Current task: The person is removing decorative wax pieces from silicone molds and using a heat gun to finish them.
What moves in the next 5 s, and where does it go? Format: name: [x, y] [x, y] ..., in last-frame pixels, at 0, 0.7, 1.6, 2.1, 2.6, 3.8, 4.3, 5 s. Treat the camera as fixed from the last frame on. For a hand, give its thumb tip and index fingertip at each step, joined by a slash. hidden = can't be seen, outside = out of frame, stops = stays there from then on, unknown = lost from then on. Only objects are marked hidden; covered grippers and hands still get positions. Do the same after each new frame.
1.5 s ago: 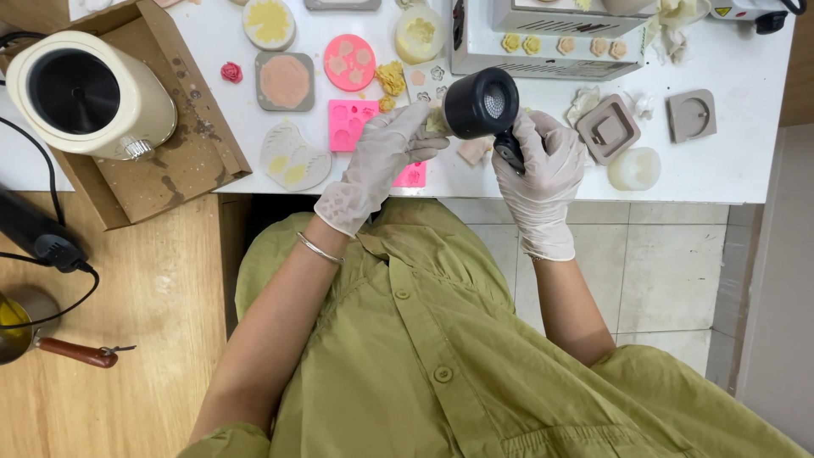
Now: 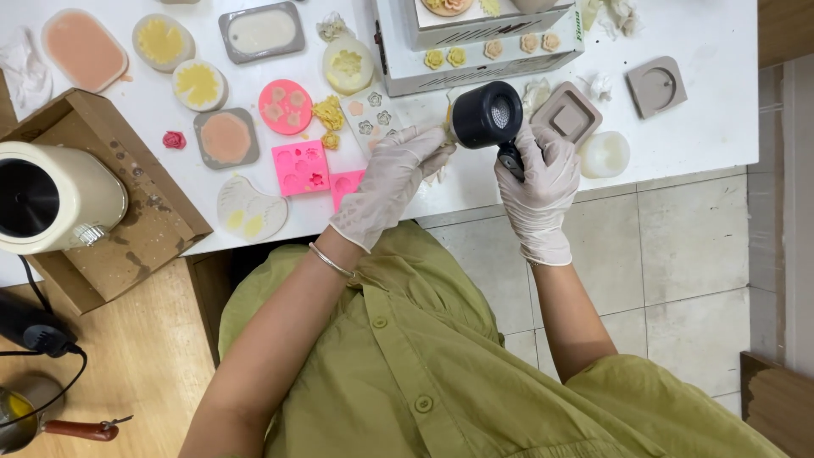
black handheld blower: [490, 118] [492, 119] [510, 124] [499, 129] [531, 124] [480, 115] stops
left hand: [436, 133]/[446, 128] [439, 131]/[448, 127] [437, 129]/[448, 128] [434, 133]/[442, 134] [424, 129]/[435, 131] [403, 116]/[424, 131] stops
right hand: [512, 155]/[516, 122] [513, 156]/[520, 121] [518, 162]/[532, 129] [508, 167]/[521, 137] [521, 166]/[543, 143] [501, 154]/[511, 125] [500, 154]/[504, 120] [499, 156]/[506, 119]

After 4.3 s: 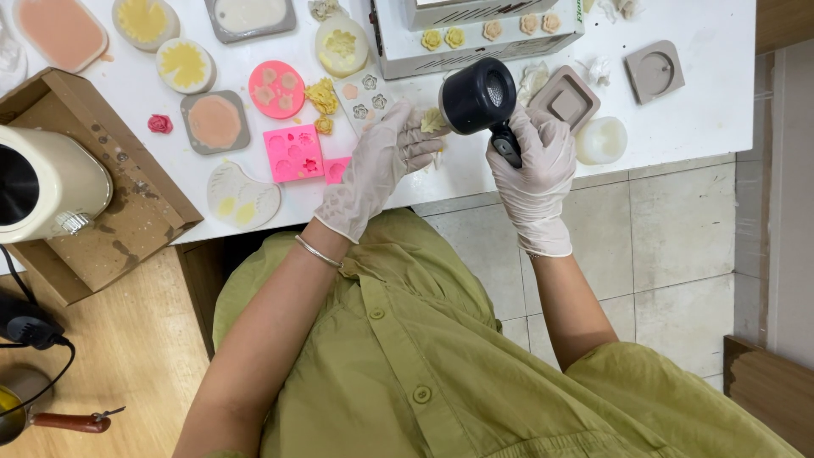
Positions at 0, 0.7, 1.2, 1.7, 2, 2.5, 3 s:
black handheld blower: [481, 99] [481, 98] [482, 96] [519, 92] [547, 116] [530, 119] [525, 110]
pale yellow wax leaf: [432, 121] [434, 121] [435, 120] [435, 116] [439, 121] [461, 102] [452, 118]
left hand: [402, 102]/[424, 115] [403, 100]/[424, 113] [405, 101]/[424, 115] [412, 104]/[429, 118] [438, 121]/[440, 123] [463, 113]/[460, 99] [451, 125]/[444, 87]
right hand: [503, 140]/[508, 103] [502, 141]/[509, 103] [501, 138]/[512, 105] [516, 139]/[537, 115] [529, 154]/[545, 139] [513, 155]/[531, 144] [508, 147]/[529, 138]

